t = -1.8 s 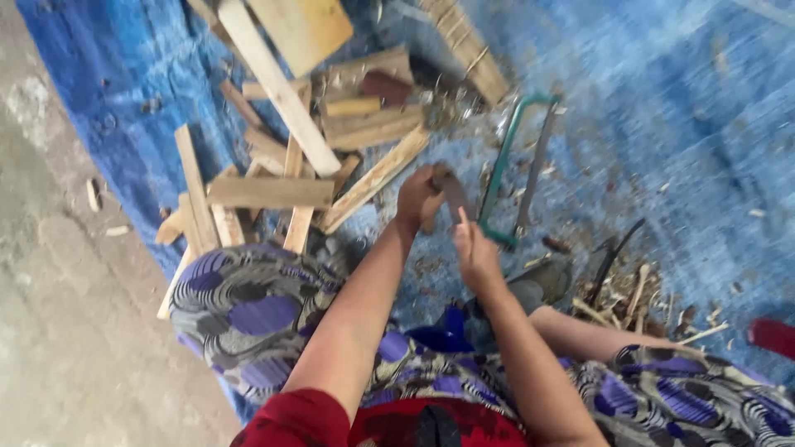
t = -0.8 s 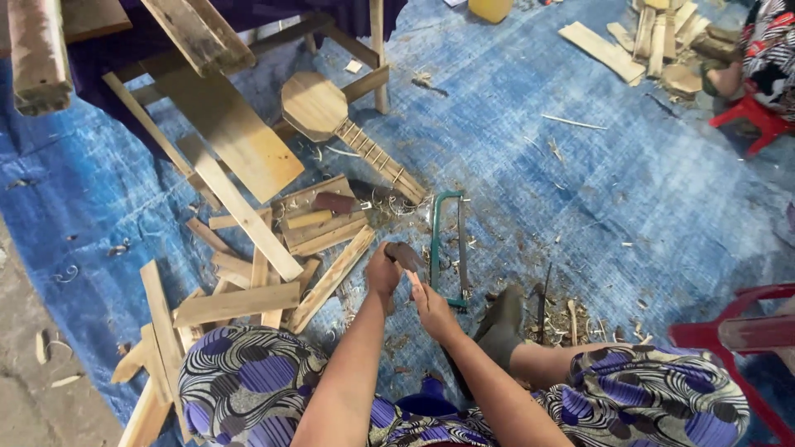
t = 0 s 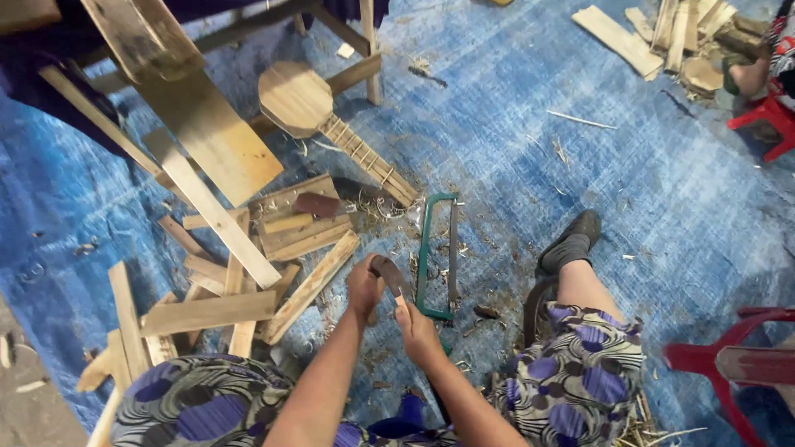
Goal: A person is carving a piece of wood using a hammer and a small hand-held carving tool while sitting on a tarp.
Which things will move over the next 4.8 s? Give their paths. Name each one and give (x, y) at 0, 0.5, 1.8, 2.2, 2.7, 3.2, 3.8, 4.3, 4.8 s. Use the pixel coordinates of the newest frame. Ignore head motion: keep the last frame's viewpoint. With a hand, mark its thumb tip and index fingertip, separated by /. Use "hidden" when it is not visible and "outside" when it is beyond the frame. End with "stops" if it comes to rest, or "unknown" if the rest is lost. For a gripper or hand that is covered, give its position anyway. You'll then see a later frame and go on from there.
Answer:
claw hammer: (397, 293) (406, 305) (407, 292) (438, 282) (439, 277) (437, 275) (438, 282) (420, 280) (419, 285)
wooden-handled carving chisel: (374, 268) (373, 272) (365, 266) (356, 262) (361, 265) (357, 261) (371, 267) stops
left hand: (388, 271)/(388, 270) (384, 267)/(380, 255) (384, 270)/(370, 265) (372, 265)/(365, 264) (380, 266)/(369, 261) (373, 263)/(368, 261) (385, 270)/(370, 257) (384, 272)/(369, 257) (390, 275)/(377, 256)
right hand: (402, 307)/(397, 311) (406, 319)/(400, 308) (409, 312)/(393, 314) (441, 297)/(421, 305) (441, 294)/(420, 297) (440, 293)/(419, 296) (438, 303)/(419, 306) (421, 295)/(406, 302) (420, 310)/(409, 303)

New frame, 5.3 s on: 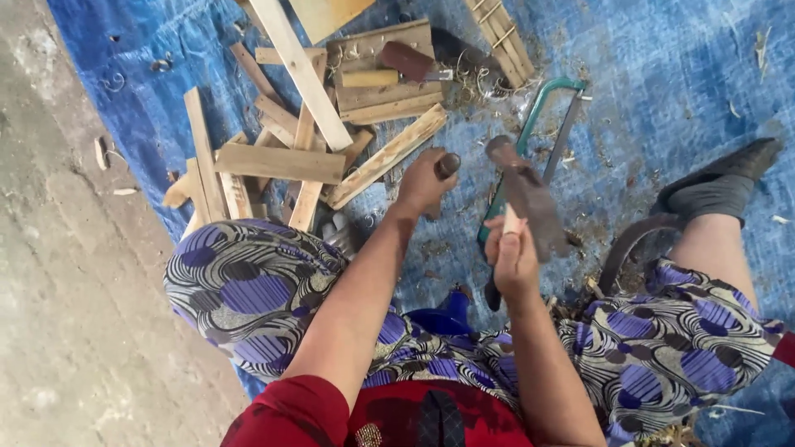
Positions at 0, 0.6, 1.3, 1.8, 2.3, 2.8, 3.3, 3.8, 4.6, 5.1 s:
claw hammer: (515, 209) (524, 209) (509, 221) (469, 203) (489, 201) (493, 198) (489, 199) (463, 194) (493, 206) (591, 246)
wooden-handled carving chisel: (447, 165) (440, 158) (444, 168) (440, 169) (393, 147) (423, 153) (426, 155) (431, 162) (407, 149) (394, 149)
left hand: (459, 176)/(448, 155) (453, 164)/(445, 145) (457, 176)/(446, 160) (461, 176)/(449, 154) (417, 155)/(403, 154) (442, 162)/(428, 153) (443, 165)/(431, 153) (447, 166)/(439, 154) (424, 160)/(411, 155) (417, 152)/(405, 157)
right hand: (515, 232)/(487, 227) (519, 233)/(490, 226) (499, 246)/(478, 232) (471, 222)/(463, 214) (490, 222)/(466, 226) (493, 221)/(471, 223) (490, 222)/(467, 224) (462, 213)/(455, 209) (491, 230)/(464, 236) (578, 269)/(527, 246)

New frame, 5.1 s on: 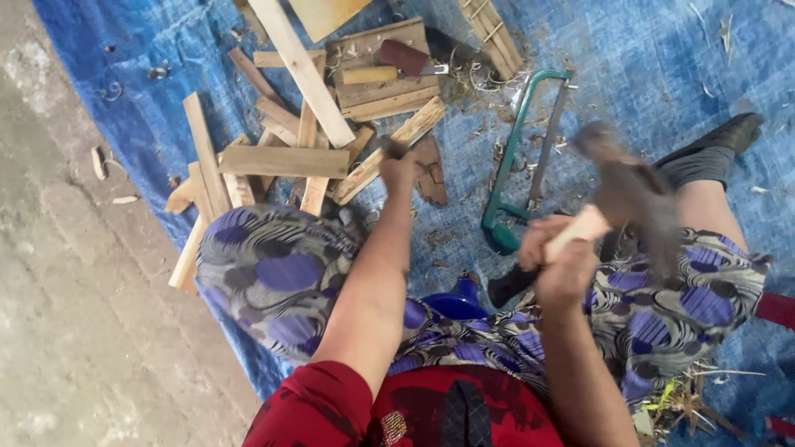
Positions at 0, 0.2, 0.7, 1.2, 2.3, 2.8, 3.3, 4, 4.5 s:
claw hammer: (599, 217) (615, 225) (615, 235) (611, 221) (486, 185) (487, 189) (485, 193) (475, 198) (478, 191)
wooden-handled carving chisel: (393, 148) (424, 133) (445, 154) (450, 167) (447, 168) (447, 171) (441, 168) (437, 172) (395, 157)
left hand: (416, 149)/(403, 155) (439, 148)/(429, 143) (450, 168)/(450, 146) (445, 176)/(459, 155) (446, 153)/(445, 157) (446, 177)/(454, 152) (441, 171)/(450, 155) (439, 163)/(448, 160) (418, 166)/(416, 157)
right hand: (589, 239)/(536, 223) (608, 247)/(551, 222) (600, 253)/(562, 228) (605, 235)/(555, 218) (490, 207)/(472, 216) (490, 211)/(474, 214) (487, 218)/(472, 205) (475, 218)/(462, 217) (482, 211)/(456, 217)

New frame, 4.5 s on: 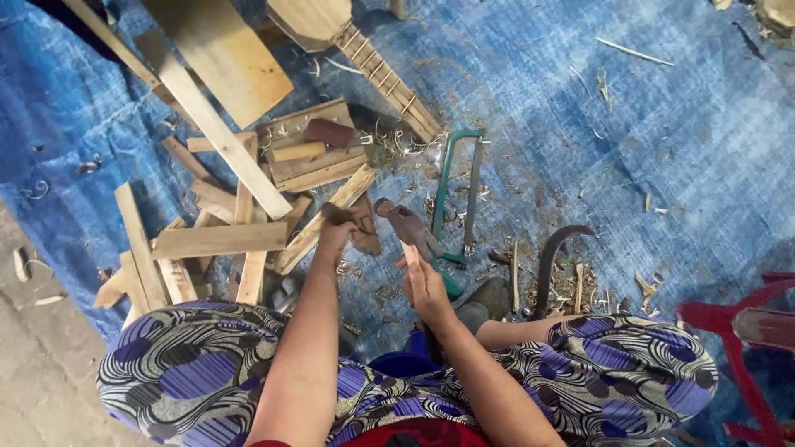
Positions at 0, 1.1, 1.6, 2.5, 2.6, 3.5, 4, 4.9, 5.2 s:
claw hammer: (411, 243) (442, 232) (441, 232) (408, 246) (404, 243) (411, 242) (414, 243) (404, 242) (400, 250)
wooden-handled carving chisel: (337, 215) (336, 207) (349, 209) (370, 216) (367, 222) (340, 212) (356, 213) (372, 221) (370, 231)
left hand: (360, 221)/(357, 212) (358, 216)/(342, 211) (364, 215)/(354, 213) (374, 226)/(371, 224) (380, 226)/(369, 218) (365, 224)/(353, 222) (368, 223)/(365, 226) (384, 223)/(371, 211) (372, 230)/(372, 215)
right hand: (416, 263)/(395, 270) (443, 253)/(420, 257) (443, 253)/(419, 256) (411, 265)/(402, 247) (412, 261)/(400, 265) (418, 264)/(396, 267) (420, 264)/(400, 268) (406, 261)/(394, 269) (401, 265)/(396, 263)

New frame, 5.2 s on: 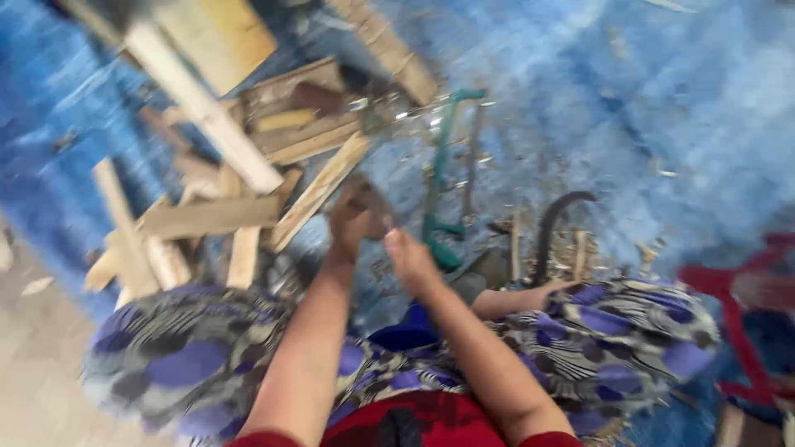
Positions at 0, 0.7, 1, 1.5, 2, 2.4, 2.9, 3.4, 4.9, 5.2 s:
claw hammer: (386, 223) (404, 231) (408, 222) (409, 224) (379, 220) (379, 224) (396, 209) (401, 208) (413, 244) (404, 220)
wooden-handled carving chisel: (356, 205) (355, 199) (357, 197) (360, 195) (355, 197) (352, 198) (335, 182) (287, 203) (355, 196) (353, 196)
small brown carved wood piece: (302, 227) (302, 227) (302, 227) (302, 227) (302, 227) (302, 227) (302, 227) (346, 214) (375, 225) (375, 225)
left hand: (359, 204)/(357, 188) (376, 203)/(358, 198) (370, 200)/(356, 189) (374, 200)/(358, 186) (370, 203)/(360, 199) (367, 204)/(359, 202) (358, 195)/(349, 196) (318, 194)/(309, 200) (365, 198)/(357, 194) (363, 202)/(351, 198)
right hand: (388, 239)/(384, 237) (395, 257)/(386, 243) (400, 244)/(388, 253) (405, 244)/(390, 240) (395, 244)/(385, 245) (384, 244)/(379, 241) (405, 232)/(386, 244) (409, 229)/(391, 243) (405, 255)/(394, 264) (406, 243)/(390, 241)

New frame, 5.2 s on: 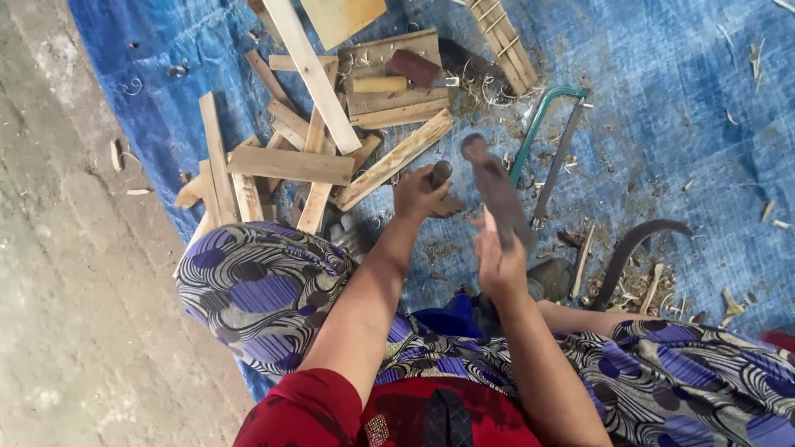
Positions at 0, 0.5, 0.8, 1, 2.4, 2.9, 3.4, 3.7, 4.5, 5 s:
claw hammer: (496, 209) (662, 291) outside hidden hidden hidden hidden outside (777, 225) (554, 215)
wooden-handled carving chisel: (440, 174) (440, 186) (438, 197) (446, 211) hidden (486, 251) (479, 232) (479, 213) (477, 190) (481, 194)
small brown carved wood piece: (442, 202) (442, 202) (442, 202) (442, 202) (431, 217) (450, 212) (466, 219) (477, 229) (483, 218) (483, 218)
left hand: (449, 182)/(437, 176) (450, 193)/(440, 183) (450, 205)/(442, 193) (452, 223)/(447, 207) (469, 247)/(463, 252) (480, 250)/(482, 252) (477, 247)/(482, 228) (483, 224)/(480, 215) (485, 203)/(480, 183) (493, 201)/(482, 183)
right hand: (492, 233)/(474, 226) (537, 257)/(538, 243) (663, 323)/(667, 308) outside unknown

